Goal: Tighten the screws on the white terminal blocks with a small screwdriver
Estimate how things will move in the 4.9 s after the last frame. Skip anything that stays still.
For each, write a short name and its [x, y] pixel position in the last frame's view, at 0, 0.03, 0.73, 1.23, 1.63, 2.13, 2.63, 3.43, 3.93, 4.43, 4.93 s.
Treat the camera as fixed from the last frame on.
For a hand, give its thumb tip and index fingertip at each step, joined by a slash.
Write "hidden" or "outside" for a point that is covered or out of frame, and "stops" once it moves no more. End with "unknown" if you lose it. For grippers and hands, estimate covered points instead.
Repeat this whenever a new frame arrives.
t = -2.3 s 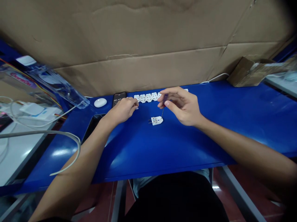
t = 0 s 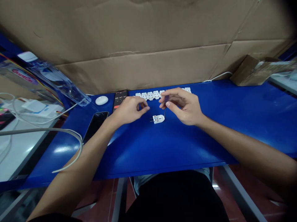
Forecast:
white terminal block: [159, 119] [159, 119] [143, 113] [132, 97] stops
white terminal block: [138, 96] [138, 96] [138, 96] [138, 96] [138, 96] [138, 97] [160, 118] stops
left hand: [148, 108]/[147, 109] [152, 110]/[149, 111] [144, 110]/[147, 109] [132, 94]/[134, 94] [136, 94]/[137, 92] [139, 93]/[140, 93] [160, 112]/[159, 111] [159, 120]/[164, 118] stops
right hand: [166, 105]/[161, 96] [166, 105]/[161, 96] [167, 105]/[161, 97] [166, 106]/[160, 98] [166, 106]/[159, 99] [166, 106]/[159, 98] [164, 106]/[161, 96] [165, 104]/[164, 93] [165, 104]/[164, 92] stops

